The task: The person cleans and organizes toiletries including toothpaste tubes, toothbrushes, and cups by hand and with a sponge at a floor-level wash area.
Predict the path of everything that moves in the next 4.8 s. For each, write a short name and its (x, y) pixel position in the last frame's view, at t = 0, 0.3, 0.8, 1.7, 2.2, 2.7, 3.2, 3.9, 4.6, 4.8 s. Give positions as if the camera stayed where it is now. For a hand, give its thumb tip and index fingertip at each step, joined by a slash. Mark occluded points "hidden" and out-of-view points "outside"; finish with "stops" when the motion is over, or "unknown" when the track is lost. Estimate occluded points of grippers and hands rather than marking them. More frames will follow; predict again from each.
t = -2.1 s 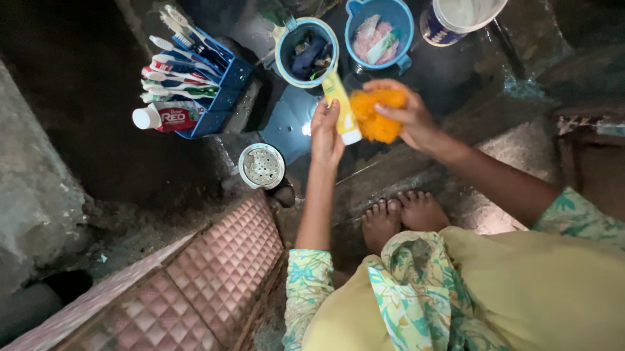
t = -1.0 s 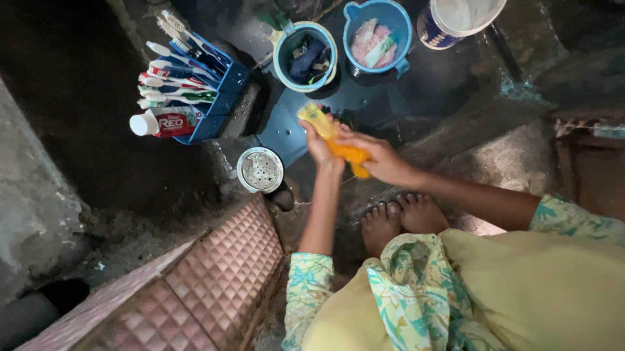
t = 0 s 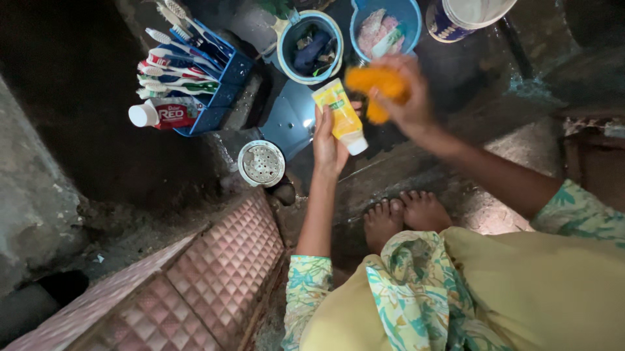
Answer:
yellow tube with white cap: (340, 115) (336, 110) (335, 120) (334, 138) (354, 120) (336, 117) (348, 109) (352, 126) (352, 110) (358, 118)
orange mesh scrubber: (377, 89) (356, 133) (353, 124) (375, 135) (383, 156) (392, 104) (353, 127) (374, 103) (378, 115) (375, 97)
left hand: (324, 104)/(335, 90) (309, 108)/(338, 87) (324, 115)/(348, 100) (293, 106)/(315, 111) (353, 117)/(360, 109) (309, 117)/(342, 100) (334, 120)/(356, 117) (338, 116)/(365, 136) (359, 126)/(355, 107) (365, 131)/(361, 111)
right hand: (373, 95)/(378, 68) (358, 151)/(338, 120) (360, 140)/(347, 107) (362, 132)/(358, 116) (369, 149)/(360, 147) (408, 71)/(395, 80) (348, 138)/(341, 119) (365, 114)/(358, 99) (376, 121)/(371, 99) (376, 113)/(366, 88)

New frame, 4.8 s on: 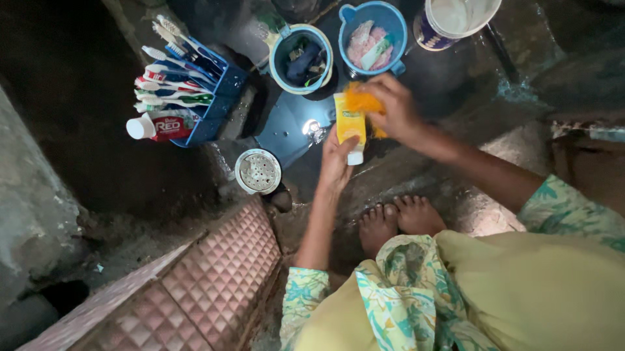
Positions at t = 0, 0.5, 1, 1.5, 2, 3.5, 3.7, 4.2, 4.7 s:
yellow tube with white cap: (351, 125) (343, 128) (350, 131) (339, 131) (361, 127) (356, 126) (360, 129) (359, 135) (360, 123)
orange mesh scrubber: (365, 103) (365, 122) (396, 121) (406, 143) stops
white plastic tub with purple label: (454, 19) (454, 19) (454, 19) (454, 19) (451, 11) (446, 30) (448, 36) (364, 64) (456, 25)
left hand: (358, 137)/(353, 117) (352, 138)/(349, 119) (354, 137)/(355, 121) (313, 121)/(351, 120) (370, 130)/(357, 113) (342, 120)/(349, 108) (328, 120)/(360, 104) (337, 118)/(370, 115) (354, 109)/(360, 110)
right hand: (367, 119)/(356, 95) (363, 125)/(357, 104) (391, 118)/(389, 98) (430, 78)/(418, 81) (455, 34)/(442, 26) (449, 61)/(443, 39) (451, 69)/(451, 41) (389, 97)/(413, 51) (477, 46)/(464, 42)

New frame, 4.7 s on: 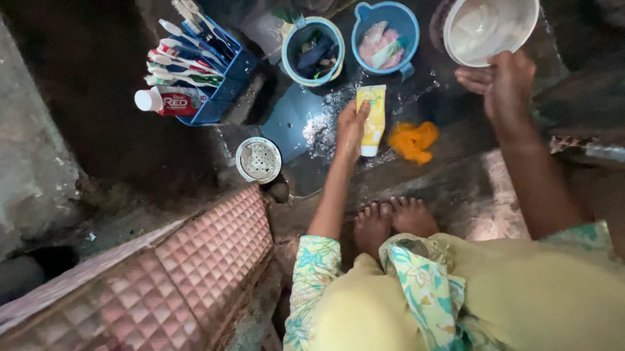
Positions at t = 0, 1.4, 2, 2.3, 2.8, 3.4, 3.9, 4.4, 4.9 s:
yellow tube with white cap: (372, 118) (422, 87) (407, 96) (393, 105) (379, 109) (337, 118) (348, 125) (372, 142) (374, 143)
orange mesh scrubber: (413, 141) (413, 141) (413, 141) (413, 141) (413, 141) (410, 140) (405, 129) (370, 125) (374, 119)
left hand: (368, 102)/(374, 104) (387, 220)/(380, 206) (316, 217)/(320, 198) (262, 161)/(285, 129) (273, 138)/(311, 104) (320, 97)/(349, 93) (339, 113)/(344, 112) (365, 131)/(368, 114) (363, 126)/(370, 115)
right hand: (500, 53)/(487, 48) (423, 107)/(416, 104) (414, 110)/(408, 110) (401, 119)/(395, 119) (395, 116)/(380, 120) (402, 144)/(409, 122) (402, 129)/(399, 114) (375, 133)/(369, 112) (389, 127)/(373, 109)

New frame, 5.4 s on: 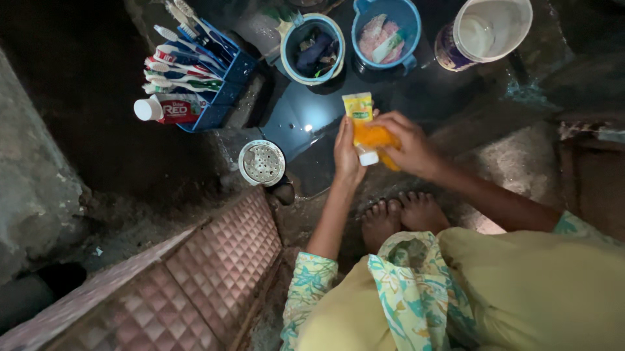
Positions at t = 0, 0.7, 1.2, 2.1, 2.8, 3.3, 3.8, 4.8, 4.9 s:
yellow tube with white cap: (361, 121) (342, 124) (347, 125) (373, 115) (400, 111) (403, 103) (402, 108) outside outside
orange mesh scrubber: (377, 139) (398, 148) (402, 150) (452, 100) stops
white plastic tub with purple label: (485, 31) (485, 31) (485, 31) (491, 36) (467, 38) (480, 20) (506, 17) stops
left hand: (348, 120)/(362, 106) (338, 117)/(342, 98) (359, 120)/(350, 105) (372, 117)/(369, 112) (376, 101)/(397, 110) (391, 101)/(411, 91) (395, 107)/(399, 107) (394, 113)/(401, 115) (392, 112)/(400, 115)
right hand: (383, 148)/(369, 126) (394, 144)/(393, 125) (392, 141)/(388, 141) (405, 216)/(405, 206) (453, 69)/(454, 49) (467, 46)/(473, 22) (492, 55)/(485, 67) unknown

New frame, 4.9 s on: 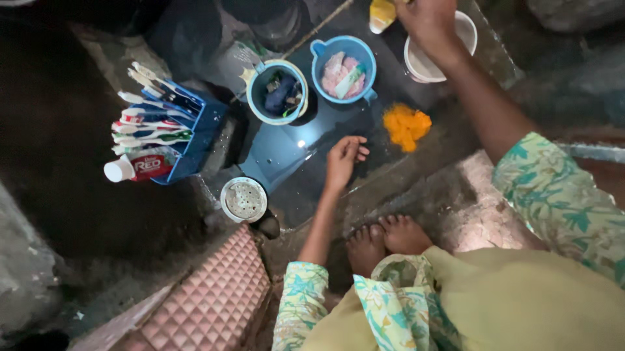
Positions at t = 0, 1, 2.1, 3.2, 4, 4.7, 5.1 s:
yellow tube with white cap: (382, 15) (386, 31) stops
orange mesh scrubber: (406, 127) (406, 127) (406, 127) (341, 148) (360, 129) (335, 163) (324, 158)
small white tube with green cap: (350, 80) (350, 80) (339, 120) (341, 154) (318, 160) (326, 167) (326, 166)
left hand: (355, 140)/(363, 141) (345, 141)/(354, 140) (341, 137)/(350, 134) (343, 162)/(347, 157) (307, 162)/(329, 178) (310, 158)/(335, 176) (311, 158)/(330, 170)

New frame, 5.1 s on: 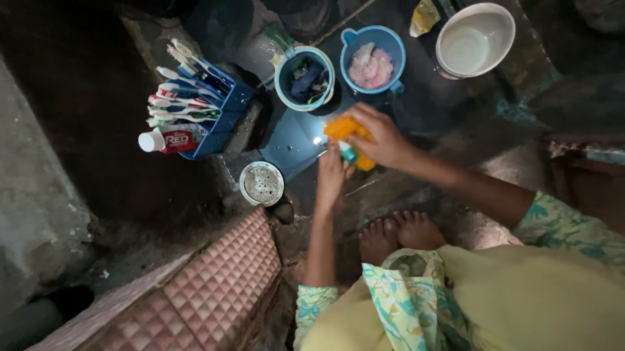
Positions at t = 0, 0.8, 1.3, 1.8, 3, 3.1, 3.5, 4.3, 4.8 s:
orange mesh scrubber: (350, 136) (356, 136) (349, 149) (342, 147) (343, 133) (336, 159) (372, 142) (384, 125) (358, 135)
small white tube with green cap: (347, 151) (329, 134) (328, 140) (328, 126) (336, 143) (328, 126) (317, 136) (341, 137) hidden
left hand: (333, 141)/(350, 155) (334, 134)/(332, 125) (318, 133)/(329, 113) (317, 130)/(329, 112) (322, 125)/(337, 109) (318, 124)/(334, 108) (316, 128)/(317, 124) (335, 131)/(345, 131) (344, 138)/(356, 138)
right hand: (348, 139)/(345, 120) (350, 136)/(353, 109) (345, 151)/(347, 126) (342, 152)/(339, 130) (345, 140)/(339, 117) (344, 156)/(333, 131) (365, 141)/(359, 125) (375, 113)/(374, 99) (350, 139)/(349, 126)

